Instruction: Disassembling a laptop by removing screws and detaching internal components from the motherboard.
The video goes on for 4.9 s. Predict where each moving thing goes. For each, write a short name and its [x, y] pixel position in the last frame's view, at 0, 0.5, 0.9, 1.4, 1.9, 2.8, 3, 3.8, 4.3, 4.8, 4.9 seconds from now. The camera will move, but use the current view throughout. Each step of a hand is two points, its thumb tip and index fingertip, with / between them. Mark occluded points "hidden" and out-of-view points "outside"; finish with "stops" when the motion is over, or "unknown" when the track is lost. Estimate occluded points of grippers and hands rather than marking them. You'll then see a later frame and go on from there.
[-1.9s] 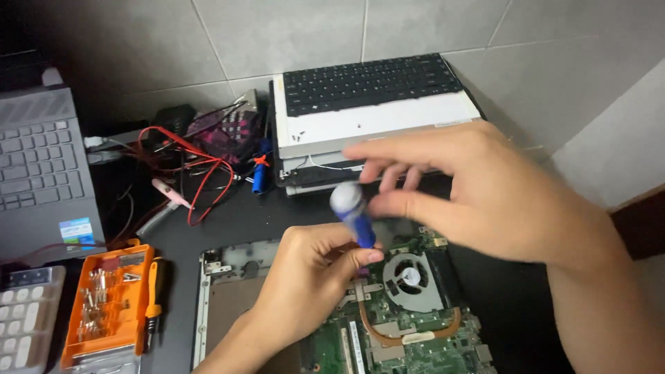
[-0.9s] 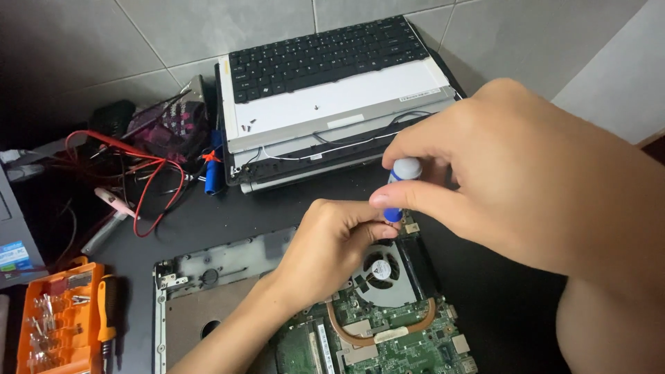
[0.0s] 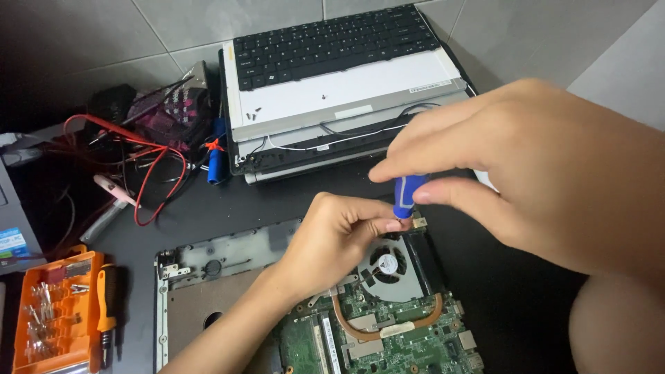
blue and grey screwdriver: [405, 199] [403, 195] [399, 193] [388, 187] [318, 140] [187, 74] [179, 70] [359, 166] [483, 268] [484, 268] [487, 265]
left hand: [403, 223]/[413, 224] [410, 230]/[404, 225] [409, 225]/[403, 228] [404, 216]/[394, 222] [363, 179]/[358, 177] [257, 110]/[257, 112] [251, 107]/[251, 112] [383, 216]/[378, 218] [479, 292]/[458, 306] [478, 291]/[463, 305] [479, 292]/[466, 307]
right hand: [414, 193]/[383, 183] [410, 177]/[392, 171] [411, 164]/[379, 135] [435, 126]/[400, 111] [374, 224]/[409, 193] [334, 97]/[324, 85] [321, 105]/[318, 71] [404, 188]/[365, 97] [485, 272]/[486, 265] [465, 272]/[558, 286] [471, 276]/[562, 286]

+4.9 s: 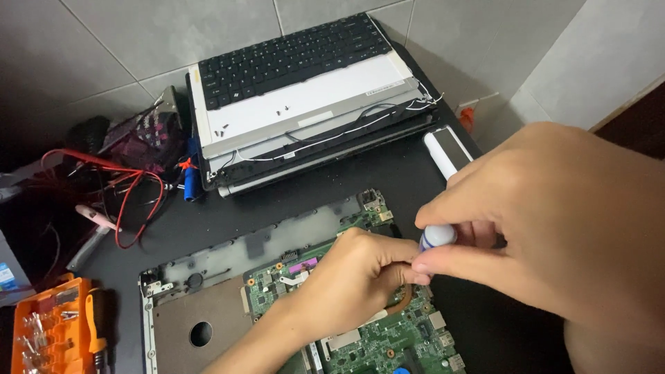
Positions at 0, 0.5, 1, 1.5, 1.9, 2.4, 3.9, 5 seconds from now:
blue and grey screwdriver: [432, 247] [432, 259] [431, 258] [442, 271] [435, 259] [434, 258] [394, 211] [118, 159]
left hand: [430, 274]/[420, 288] [419, 271]/[433, 275] [429, 277]/[432, 278] [426, 276]/[439, 279] [437, 292]/[426, 281] [432, 283]/[435, 276] [419, 258]/[406, 261] [197, 191]/[184, 199]
right hand: [416, 259]/[491, 258] [462, 239]/[439, 255] [430, 246]/[431, 246] [455, 288]/[420, 268] [450, 281]/[419, 254] [437, 264]/[411, 230] [445, 183]/[408, 138] [293, 150]/[288, 150]

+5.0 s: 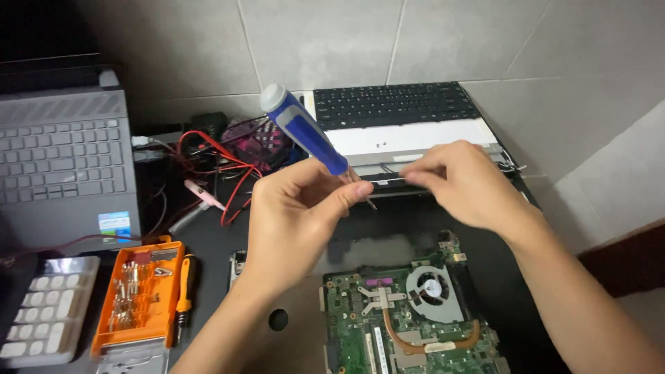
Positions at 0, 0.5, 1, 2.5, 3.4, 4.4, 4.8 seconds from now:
blue and grey screwdriver: [322, 149] [304, 133] [313, 135] [325, 161] [319, 276] [385, 315] [386, 324]
left hand: [370, 186]/[358, 190] [347, 174]/[340, 174] [351, 176]/[341, 182] [372, 203]/[353, 180] [355, 296]/[349, 289] [401, 352]/[402, 355] [399, 355]/[408, 367]
right hand: [407, 176]/[398, 175] [388, 147]/[390, 153] [389, 144]/[383, 156] [448, 251]/[439, 235] [468, 243]/[453, 225] [395, 334]/[378, 273] [391, 342]/[389, 308]

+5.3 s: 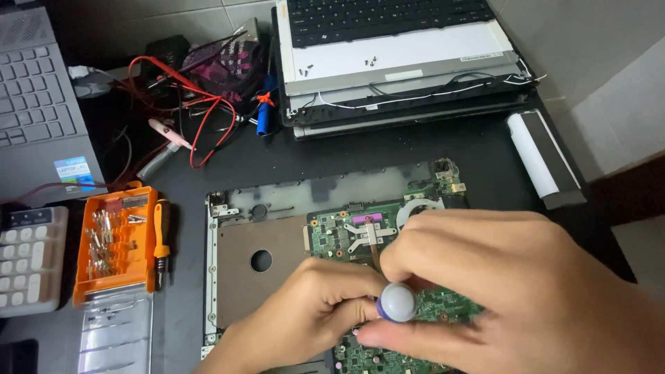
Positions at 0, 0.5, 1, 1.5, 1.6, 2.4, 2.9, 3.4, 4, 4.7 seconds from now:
blue and grey screwdriver: [392, 305] [404, 308] [402, 306] [399, 312] [397, 315] [400, 323] hidden hidden [401, 317] [404, 315]
left hand: [389, 307]/[390, 313] [395, 307]/[403, 315] [400, 319]/[402, 309] [397, 314]/[400, 313] [402, 320]/[395, 313] [401, 325]/[402, 318] [390, 306]/[397, 310] [403, 326]/[401, 318] [398, 318]/[402, 315] [391, 306]/[400, 310]
right hand: [368, 330]/[414, 297] [425, 308]/[398, 304] [405, 313]/[381, 285] [402, 355]/[378, 296] [405, 350]/[380, 295] [409, 354]/[373, 287] [415, 348]/[373, 292] [409, 326]/[373, 305] [421, 354]/[377, 289] [434, 326]/[374, 303]

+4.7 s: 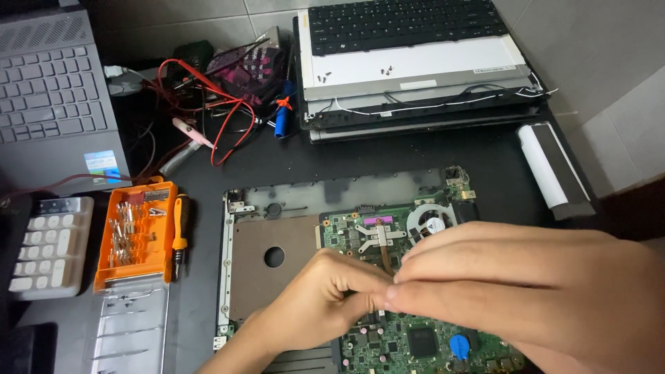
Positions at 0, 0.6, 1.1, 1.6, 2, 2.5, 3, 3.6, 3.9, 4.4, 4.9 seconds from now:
left hand: [401, 303]/[409, 308] [412, 322]/[413, 309] [404, 308]/[408, 309] [399, 301]/[416, 299] [409, 319]/[410, 310] [406, 309]/[406, 305] [406, 307]/[407, 309] [405, 304]/[408, 307] [411, 311]/[409, 309] [403, 303]/[409, 311] [409, 321]/[408, 305]
right hand: [444, 318]/[389, 294] [431, 347]/[403, 290] [441, 350]/[392, 284] [449, 322]/[404, 287] [441, 340]/[396, 289] [446, 339]/[393, 281] [451, 315]/[393, 284] [444, 326]/[393, 287] [434, 322]/[394, 283] [438, 325]/[384, 285] [429, 315]/[376, 267]

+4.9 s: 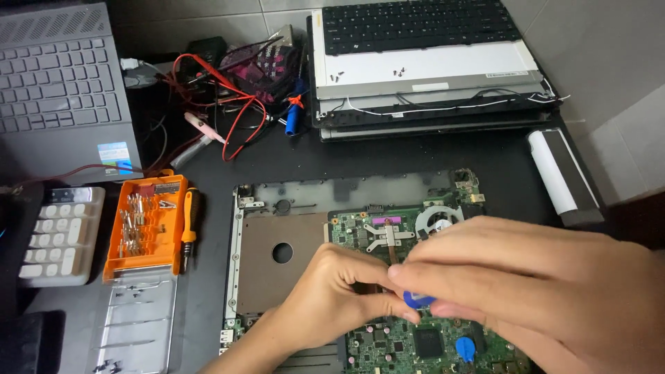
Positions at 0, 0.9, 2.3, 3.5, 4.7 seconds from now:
blue and grey screwdriver: [417, 299] [412, 304] [411, 295] [418, 301] [429, 292]
left hand: [418, 320]/[417, 304] [416, 322]/[413, 310] [411, 311]/[413, 310] [411, 302]/[421, 304] [423, 310]/[426, 302]
right hand: [440, 313]/[390, 263] [435, 321]/[386, 279] [430, 331]/[392, 263] [466, 291]/[408, 294] [452, 302]/[416, 274]

